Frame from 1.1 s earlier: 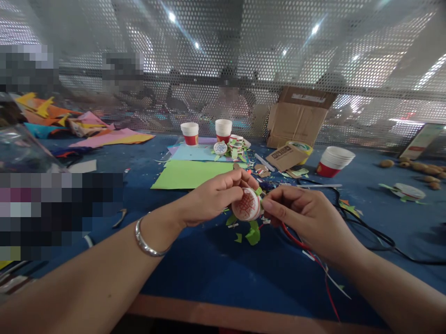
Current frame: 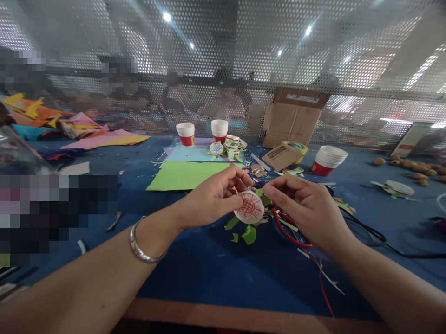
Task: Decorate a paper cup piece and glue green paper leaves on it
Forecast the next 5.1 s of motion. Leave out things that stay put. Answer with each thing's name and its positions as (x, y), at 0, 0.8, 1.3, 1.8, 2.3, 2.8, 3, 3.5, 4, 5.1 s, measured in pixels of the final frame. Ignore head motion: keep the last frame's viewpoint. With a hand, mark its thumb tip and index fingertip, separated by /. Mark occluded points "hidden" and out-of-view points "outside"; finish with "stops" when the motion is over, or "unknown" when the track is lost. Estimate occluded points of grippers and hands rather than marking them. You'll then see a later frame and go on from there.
round paper cup piece with red pattern: (249, 207) (243, 203) (244, 198) (243, 189) (245, 188) (235, 179) (239, 178) (237, 178) stops
left hand: (249, 201)/(252, 186) (245, 196)/(250, 184) (245, 193)/(248, 178) (244, 188)/(243, 179) (244, 189)/(244, 179) (239, 181)/(238, 174) (244, 183)/(245, 175) (246, 186)/(242, 173) (247, 183)/(238, 173) (243, 185)/(231, 170)
right hand: (264, 188)/(262, 196) (257, 197)/(259, 205) (259, 192)/(258, 205) (256, 196)/(260, 209) (254, 198)/(257, 207) (267, 192)/(265, 187) (266, 194)/(264, 185) (271, 188)/(268, 179) (273, 185)/(268, 174) (269, 194)/(265, 179)

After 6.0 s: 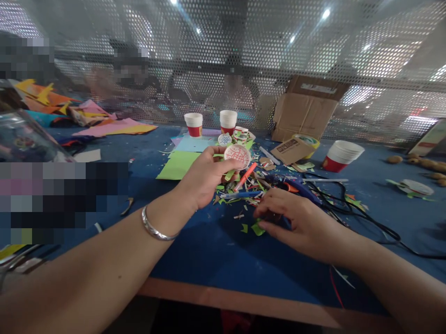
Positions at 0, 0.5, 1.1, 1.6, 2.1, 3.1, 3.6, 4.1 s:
round paper cup piece with red pattern: (237, 157) (240, 161) (242, 159) (238, 154) (236, 155) (235, 145) (234, 145) (230, 143)
blue hot glue gun: (301, 188) (301, 188) (289, 184) (300, 165) (318, 142) (305, 146) (304, 163) (309, 153)
left hand: (246, 163)/(232, 152) (250, 167)/(239, 157) (245, 157)/(241, 158) (240, 154)/(234, 153) (235, 156)/(236, 153) (233, 144)/(236, 145) (231, 144)/(233, 144) (225, 143)/(228, 142)
right hand: (262, 224)/(256, 223) (257, 224)/(256, 229) (296, 192)/(297, 184) (302, 175)/(305, 166) (322, 150)/(321, 153) (298, 162)/(325, 151) (296, 164)/(305, 160) (306, 158)/(310, 158)

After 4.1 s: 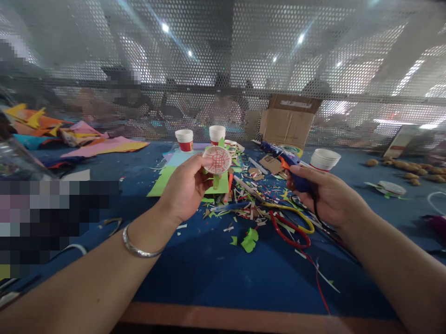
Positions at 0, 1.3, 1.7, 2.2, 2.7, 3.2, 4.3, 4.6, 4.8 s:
round paper cup piece with red pattern: (217, 160) (224, 170) stops
blue hot glue gun: (289, 164) (290, 175) (289, 176) (291, 175) (290, 176) (290, 176) stops
left hand: (212, 160)/(215, 158) (216, 172)/(220, 170) (218, 172)/(220, 172) (217, 173)/(219, 174) (218, 173)/(223, 172) (218, 172)/(221, 172) (218, 172)/(221, 170) (218, 172)/(221, 169) (215, 169)/(217, 167)
right hand: (287, 169)/(291, 168) (272, 188)/(282, 208) (270, 188)/(283, 210) (271, 187)/(285, 207) (271, 188)/(287, 210) (271, 188)/(285, 207) (271, 190)/(285, 208) stops

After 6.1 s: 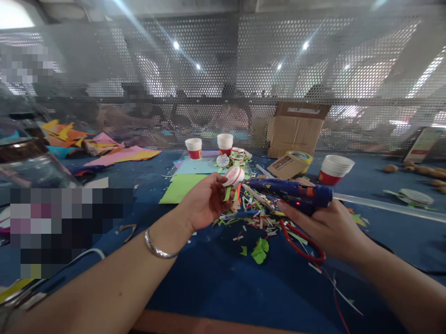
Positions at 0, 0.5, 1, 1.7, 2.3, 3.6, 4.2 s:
round paper cup piece with red pattern: (233, 176) (234, 176) (233, 176) (235, 179) (238, 179) (240, 181) (254, 203)
blue hot glue gun: (295, 193) (297, 193) (292, 192) (292, 194) (288, 204) stops
left hand: (227, 182)/(231, 182) (227, 182)/(234, 181) (226, 180)/(230, 176) (229, 178)/(234, 181) (231, 178)/(235, 182) (233, 180)/(236, 182) (249, 196)/(263, 202)
right hand: (278, 201)/(276, 200) (280, 202)/(280, 204) (279, 199)/(284, 209) (277, 202)/(295, 213) (285, 200)/(286, 201) (260, 241)/(257, 246) (265, 229)/(267, 233)

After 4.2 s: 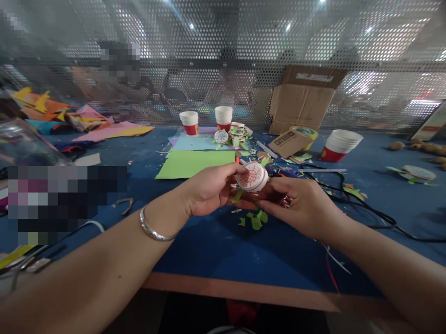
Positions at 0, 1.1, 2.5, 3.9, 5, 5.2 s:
round paper cup piece with red pattern: (252, 177) (243, 159) (245, 162) (249, 180) (251, 179) (253, 178)
small green paper leaf: hidden (259, 184) (256, 189) (260, 196) (265, 196) (266, 195)
left hand: (247, 171)/(261, 176) (237, 160)/(250, 159) (238, 163)/(249, 166) (248, 171)/(249, 179) (251, 170)/(254, 181) (252, 171)/(256, 180)
right hand: (262, 203)/(264, 206) (263, 187)/(266, 191) (264, 186)/(260, 187) (261, 192)/(266, 181) (260, 193)/(268, 178) (262, 193)/(269, 178)

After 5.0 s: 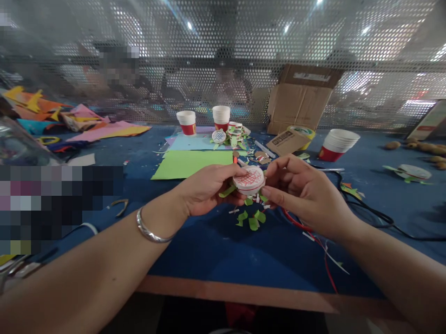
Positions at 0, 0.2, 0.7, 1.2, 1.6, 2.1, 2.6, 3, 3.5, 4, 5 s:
round paper cup piece with red pattern: (249, 179) (250, 178) (237, 155) (240, 156) (234, 157) (241, 161) (242, 159) (248, 164) stops
small green paper leaf: hidden hidden (255, 222) (245, 218) (253, 196) (256, 187) (256, 181) (258, 180) (259, 179) stops
left hand: (249, 170)/(251, 181) (250, 171)/(253, 180) (233, 154)/(239, 154) (234, 154)/(241, 156) (231, 155)/(241, 160) (235, 160)/(249, 166) (236, 158)/(249, 164) (242, 163)/(252, 164) (245, 165)/(256, 166) (247, 167)/(259, 168) (245, 163)/(257, 162)
right hand: (258, 193)/(266, 178) (259, 193)/(267, 178) (258, 192)/(260, 190) (252, 212)/(244, 210) (262, 193)/(259, 191) (259, 188)/(262, 182) (261, 183)/(262, 184) (261, 182)/(262, 182) (262, 180)/(263, 181) (261, 180)/(264, 180) (264, 177)/(269, 177)

